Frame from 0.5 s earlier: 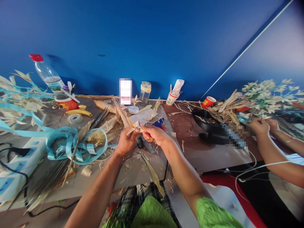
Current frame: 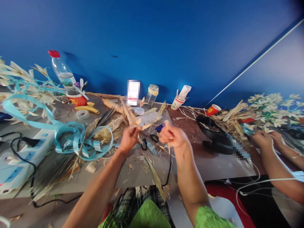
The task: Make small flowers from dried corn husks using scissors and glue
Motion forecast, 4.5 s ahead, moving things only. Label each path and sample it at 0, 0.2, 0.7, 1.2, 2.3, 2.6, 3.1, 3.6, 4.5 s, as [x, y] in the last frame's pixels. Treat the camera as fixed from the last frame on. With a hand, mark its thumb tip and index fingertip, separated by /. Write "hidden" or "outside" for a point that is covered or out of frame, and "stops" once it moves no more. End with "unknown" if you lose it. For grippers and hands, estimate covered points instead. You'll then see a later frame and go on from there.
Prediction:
left hand: [142, 128]/[137, 135] [141, 127]/[138, 134] [145, 128]/[143, 135] [146, 130]/[142, 136] [146, 130]/[143, 135] [141, 127]/[136, 134] [142, 126]/[140, 131] [140, 126]/[143, 126] [147, 131]/[147, 130]
right hand: [165, 121]/[171, 137] [165, 116]/[159, 133] [146, 125]/[149, 139] [150, 126]/[156, 139] [147, 126]/[153, 139] [161, 123]/[167, 138] [153, 123]/[156, 118] [151, 123]/[152, 128] [150, 128]/[147, 130]

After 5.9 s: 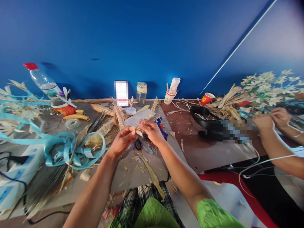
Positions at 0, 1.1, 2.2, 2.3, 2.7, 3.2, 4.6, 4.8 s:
small corn husk flower: [136, 129] [136, 128] [121, 121] stops
blue hot glue gun: [161, 127] [161, 127] [161, 127] [161, 127] [154, 130] [164, 129] [143, 138] [144, 139]
left hand: [135, 133]/[134, 133] [134, 132]/[132, 132] [124, 127]/[121, 129] stops
right hand: [140, 124]/[139, 131] [148, 118]/[142, 122] [160, 111]/[157, 116] [162, 111]/[159, 113] [157, 131]/[160, 125] [163, 122]/[163, 124] [144, 134]/[139, 136] [144, 133]/[139, 135]

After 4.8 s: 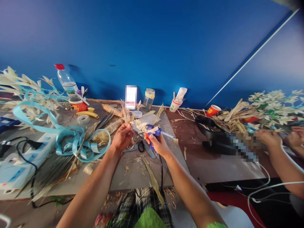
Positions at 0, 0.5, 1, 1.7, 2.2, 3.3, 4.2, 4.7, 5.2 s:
small corn husk flower: [130, 122] [131, 122] [131, 122] [131, 122] [131, 122] [131, 123] [132, 123] [134, 124] [139, 126]
blue hot glue gun: [153, 133] [152, 133] [152, 132] [153, 133] [152, 133] [152, 133] [162, 129] [163, 132] [163, 132]
left hand: [132, 127]/[129, 128] [132, 127]/[129, 128] [133, 127]/[130, 128] [133, 127]/[130, 128] [132, 127]/[129, 129] [132, 127]/[129, 129] [132, 127]/[129, 129] [134, 130]/[131, 132] [139, 130]/[137, 130]
right hand: [150, 135]/[144, 136] [148, 136]/[143, 136] [148, 136]/[144, 138] [149, 136]/[145, 139] [147, 136]/[145, 140] [149, 136]/[145, 138] [159, 134]/[164, 131] [139, 127]/[137, 126] [139, 127]/[140, 129]

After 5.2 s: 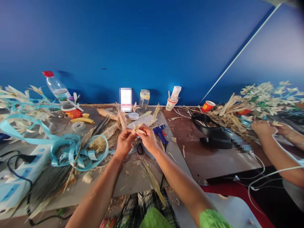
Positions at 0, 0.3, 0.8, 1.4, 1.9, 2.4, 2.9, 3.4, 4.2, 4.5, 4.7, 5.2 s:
small corn husk flower: [136, 129] [137, 129] [134, 129] [136, 128] [138, 129] [136, 129] [139, 132] [137, 134] [141, 141] [139, 134] stops
left hand: [136, 133]/[134, 134] [136, 135]/[136, 135] [133, 134]/[134, 134] [133, 135]/[135, 135] [138, 138]/[139, 133] [137, 133]/[137, 136] [140, 135]/[138, 139] [138, 136]/[138, 140] [139, 142]/[140, 142] [137, 137]/[136, 137] [136, 135]/[134, 135] [135, 134]/[132, 133]
right hand: [136, 131]/[137, 133] [137, 131]/[139, 132] [136, 133]/[134, 134] [136, 133]/[135, 134] [139, 132]/[138, 132] [140, 132]/[136, 133] [143, 129]/[141, 126] [140, 136]/[139, 136] [141, 141]/[141, 139] [145, 133]/[141, 126] [149, 129]/[143, 132] [143, 130]/[144, 134]

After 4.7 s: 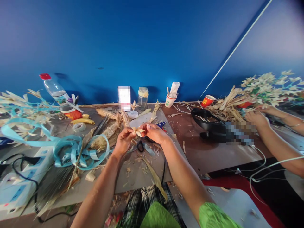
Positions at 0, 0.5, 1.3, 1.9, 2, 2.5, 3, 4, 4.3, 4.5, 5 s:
small corn husk flower: [138, 131] [137, 131] [138, 132] [138, 133] [137, 132] [131, 129] [130, 129] [137, 130] [138, 131] stops
right hand: [147, 126]/[142, 130] [141, 128]/[143, 132] [142, 129]/[141, 128] [148, 120]/[144, 125] [151, 117]/[146, 123] [147, 123]/[148, 126] [150, 122]/[153, 126] [148, 124]/[147, 121] [146, 122]/[145, 122] [151, 120]/[143, 125] [151, 119]/[153, 125]

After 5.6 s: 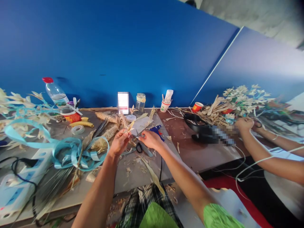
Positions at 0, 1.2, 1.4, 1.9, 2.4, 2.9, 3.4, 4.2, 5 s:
small corn husk flower: [129, 130] [133, 131] [136, 133] [139, 136] [141, 138] [142, 140] [141, 141] [130, 130] [132, 132]
black-handled scissors: [140, 142] [154, 132] [155, 135] [156, 137] [159, 139] [160, 141] [160, 141] [140, 136] [142, 138]
left hand: [128, 132]/[129, 134] [130, 136]/[130, 137] [132, 137]/[132, 139] [134, 138]/[134, 141] [134, 140]/[135, 143] [135, 142]/[135, 145] [136, 142]/[136, 146] [128, 133]/[127, 134] [129, 134]/[127, 132]
right hand: [139, 138]/[141, 137] [153, 132]/[148, 130] [155, 139]/[150, 136] [157, 142]/[153, 142] [159, 145]/[155, 144] [161, 147]/[158, 145] [162, 146]/[160, 145] [143, 140]/[143, 136] [143, 140]/[145, 138]

